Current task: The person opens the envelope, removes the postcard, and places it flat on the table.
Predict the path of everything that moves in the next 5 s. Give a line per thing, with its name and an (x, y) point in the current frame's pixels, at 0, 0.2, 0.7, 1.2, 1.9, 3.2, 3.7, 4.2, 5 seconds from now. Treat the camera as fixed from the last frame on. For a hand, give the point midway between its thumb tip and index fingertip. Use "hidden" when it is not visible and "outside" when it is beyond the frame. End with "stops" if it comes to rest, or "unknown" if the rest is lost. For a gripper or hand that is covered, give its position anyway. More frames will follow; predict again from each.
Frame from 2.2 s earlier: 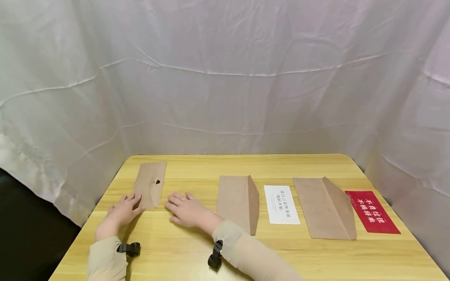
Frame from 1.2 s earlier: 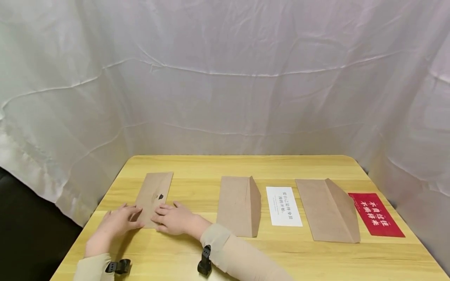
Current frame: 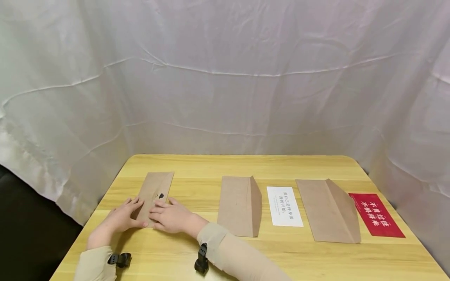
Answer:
right hand: (151, 222) (151, 222) (157, 220) (168, 221) (172, 200) (172, 198) unknown

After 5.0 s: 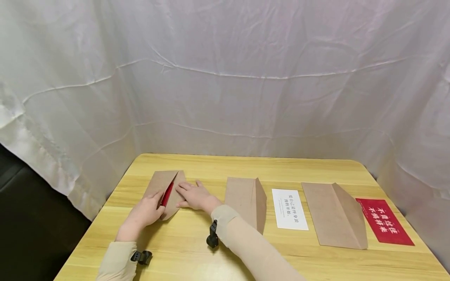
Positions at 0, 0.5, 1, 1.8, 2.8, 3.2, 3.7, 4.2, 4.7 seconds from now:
red postcard with white characters: (167, 194) (167, 194) (166, 198) (172, 196) (171, 196) (172, 196) (174, 196) (177, 195) (182, 195)
right hand: (177, 196) (173, 197) (169, 201) (180, 197) (181, 186) (179, 183) (180, 182) (185, 183) (189, 184)

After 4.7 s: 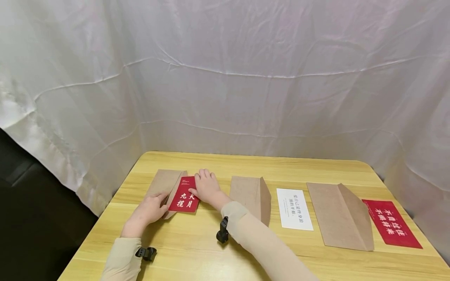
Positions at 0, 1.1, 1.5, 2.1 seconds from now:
red postcard with white characters: (187, 194) (198, 196) stops
right hand: (194, 182) (203, 184) stops

